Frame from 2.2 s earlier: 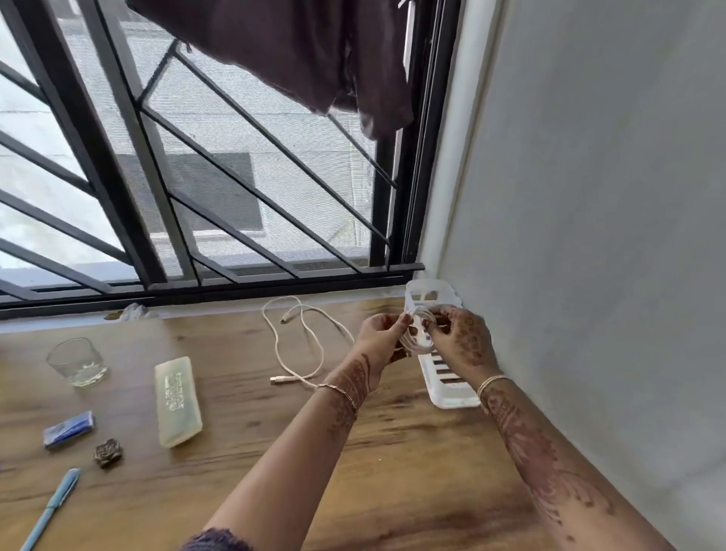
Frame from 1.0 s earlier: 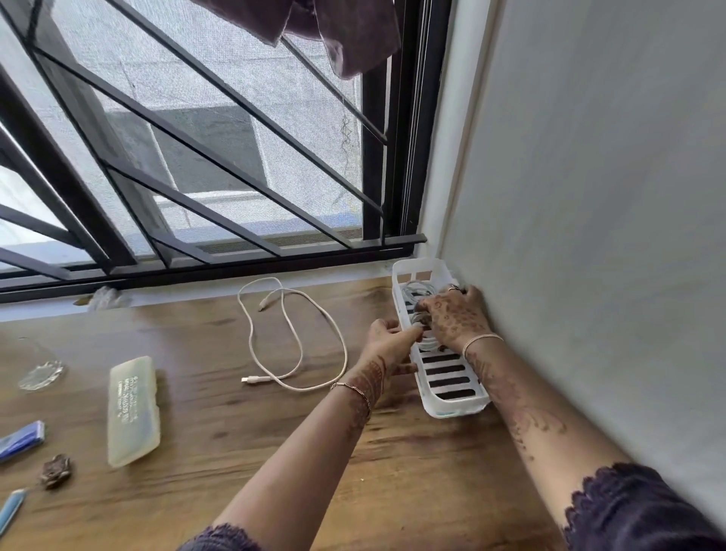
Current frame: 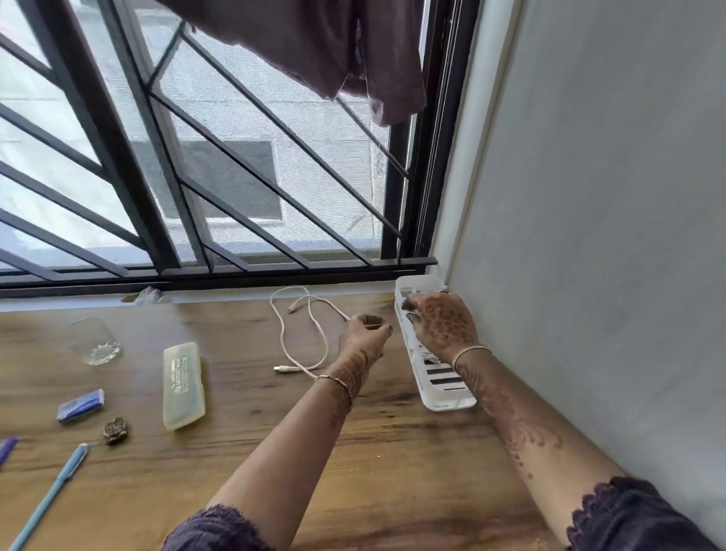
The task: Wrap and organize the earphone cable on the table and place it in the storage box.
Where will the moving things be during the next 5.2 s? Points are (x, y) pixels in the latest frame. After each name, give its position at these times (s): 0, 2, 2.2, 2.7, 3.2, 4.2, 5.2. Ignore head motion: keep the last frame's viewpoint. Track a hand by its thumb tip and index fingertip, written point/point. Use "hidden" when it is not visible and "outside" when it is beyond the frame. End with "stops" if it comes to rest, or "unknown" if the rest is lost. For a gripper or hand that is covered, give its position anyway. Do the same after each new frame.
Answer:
white charging cable: (306, 329) (328, 349) (316, 329) (314, 306) (318, 314) (315, 322) (319, 329)
left hand: (387, 327)/(383, 324) (279, 339)/(304, 351) (288, 331)/(306, 349) (277, 316)/(281, 332) (239, 290)/(252, 306) (276, 313)/(284, 329) (277, 312)/(288, 326)
right hand: (405, 311)/(400, 306) (294, 293)/(286, 294) (304, 270)/(298, 274) unknown

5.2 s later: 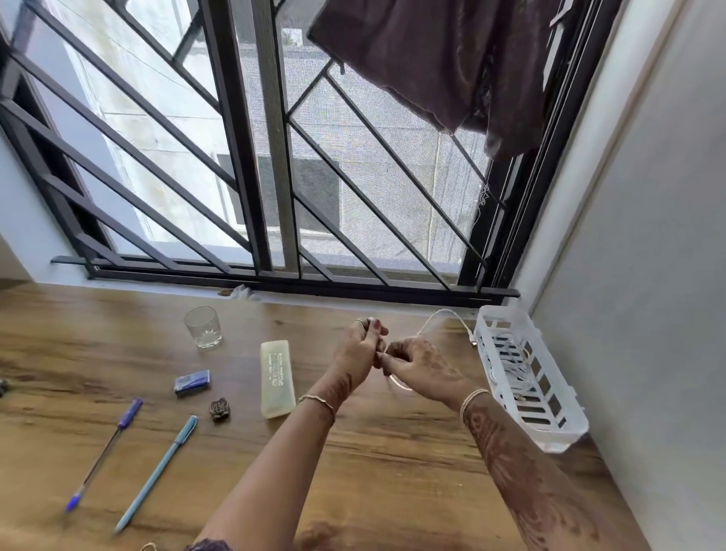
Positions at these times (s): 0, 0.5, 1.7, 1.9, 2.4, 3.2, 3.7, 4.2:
white charging cable: (406, 347) (390, 359) (391, 356) (376, 362) (400, 355) (377, 382) (402, 364) (383, 355)
left hand: (374, 324)/(383, 338) (371, 320)/(379, 338) (367, 304)/(377, 327) (360, 308)/(372, 323) (389, 317)/(398, 354) (375, 329)/(383, 351) (391, 329)/(400, 373) (375, 334)/(377, 360)
right hand: (379, 351)/(391, 372) (390, 316)/(393, 328) (388, 349)/(386, 365) (376, 364)/(372, 386) (392, 322)/(409, 337) (384, 385)/(379, 397) (396, 330)/(401, 334) (383, 367)/(382, 336)

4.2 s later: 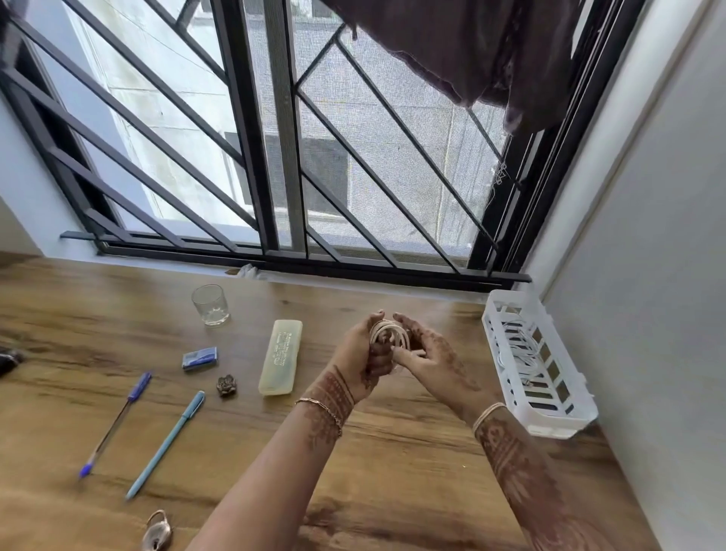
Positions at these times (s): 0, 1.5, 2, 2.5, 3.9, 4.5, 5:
white charging cable: (390, 336) (393, 352) (392, 355) (406, 351) (543, 360) (532, 389) (537, 398)
left hand: (383, 315)/(385, 341) (401, 315)/(393, 334) (392, 316)/(396, 335) (407, 322)/(402, 340) (554, 343)/(546, 349) (539, 384)/(525, 369) (530, 369)/(527, 362)

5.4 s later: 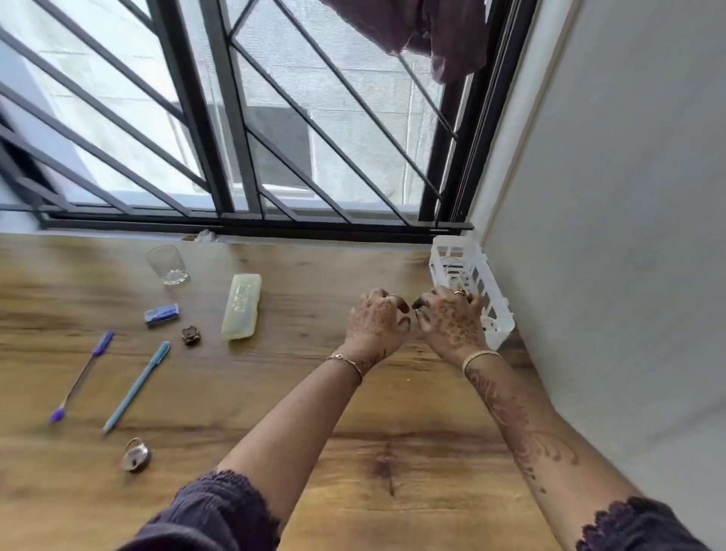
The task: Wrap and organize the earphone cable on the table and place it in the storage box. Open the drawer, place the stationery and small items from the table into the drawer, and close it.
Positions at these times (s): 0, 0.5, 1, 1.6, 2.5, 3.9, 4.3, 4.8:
wooden drawer: hidden (358, 520) (358, 520) (356, 509) (355, 522) outside stops
left hand: (404, 319)/(403, 310) (266, 435)/(274, 429) outside/(185, 548) outside/(180, 549) outside outside outside outside
right hand: (416, 309)/(414, 307) (311, 406)/(300, 396) outside outside/(280, 527) outside outside outside outside/(84, 544)

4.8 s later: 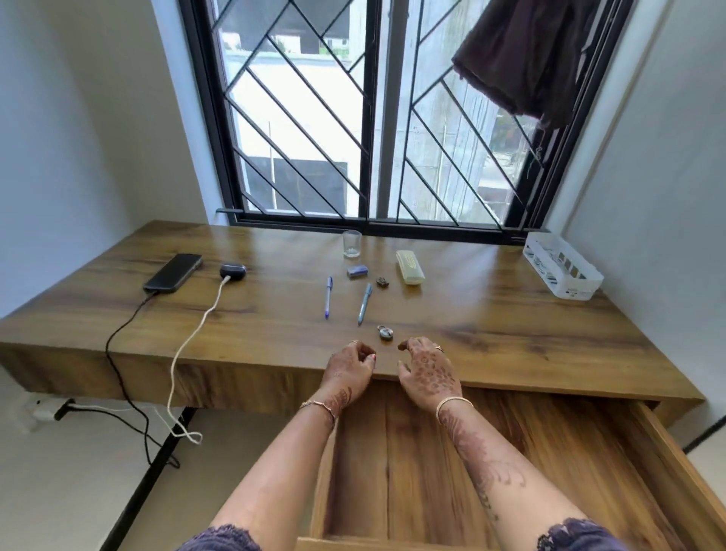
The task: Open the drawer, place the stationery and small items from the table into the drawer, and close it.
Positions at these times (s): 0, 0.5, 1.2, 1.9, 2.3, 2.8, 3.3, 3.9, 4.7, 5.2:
dark blue capped pen: (329, 296) (329, 296) (330, 293) (362, 382) (378, 455) (375, 464) stops
light blue pen: (364, 303) (364, 303) (360, 296) (401, 387) (400, 458) (395, 465) stops
round silver padlock: (386, 333) (386, 333) (386, 333) (386, 333) (386, 333) (386, 333) (386, 333) (386, 333) (390, 303) (396, 291)
left hand: (369, 352)/(369, 351) (318, 294)/(318, 297) (325, 303)/(324, 294) (374, 382)/(367, 385) (387, 449)/(377, 449) (382, 460)/(370, 456) (382, 447)/(366, 438) (381, 359)/(379, 353) (376, 287)/(371, 277) (388, 282)/(379, 275)
right hand: (397, 356)/(399, 341) (348, 297)/(363, 292) (356, 296)/(362, 295) (396, 380)/(404, 380) (393, 451)/(403, 451) (393, 452)/(407, 446) (395, 447)/(407, 448) (390, 369)/(406, 349) (385, 306)/(390, 300) (391, 292)/(397, 287)

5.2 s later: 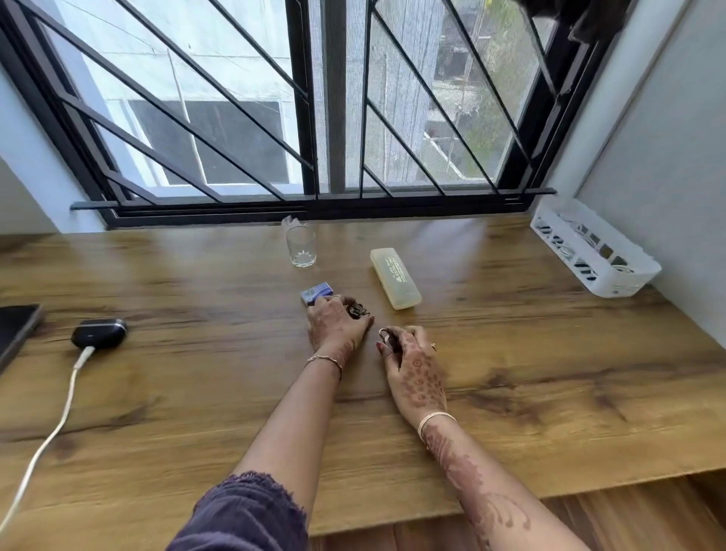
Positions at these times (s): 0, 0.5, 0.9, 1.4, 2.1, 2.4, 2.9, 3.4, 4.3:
small dark metal trinket: (357, 310) (374, 372) (435, 515) outside outside outside stops
round silver padlock: (390, 340) (414, 384) (489, 516) outside outside outside outside stops
blue eraser: (316, 293) (316, 293) (316, 293) (316, 293) (316, 293) (316, 293) (316, 293) (316, 293) (339, 316)
pale yellow plastic case: (395, 278) (395, 278) (395, 278) (395, 278) (395, 278) (395, 278) (395, 278) (395, 278) (398, 295)
left hand: (372, 314)/(354, 300) (391, 385)/(377, 358) (450, 528)/(428, 477) outside outside outside outside/(413, 507) (331, 356)/(308, 333) (338, 320)/(331, 298)
right hand: (382, 342)/(388, 327) (398, 389)/(403, 370) (461, 511)/(464, 482) outside outside outside outside/(465, 486) (379, 342)/(402, 304) (395, 314)/(421, 282)

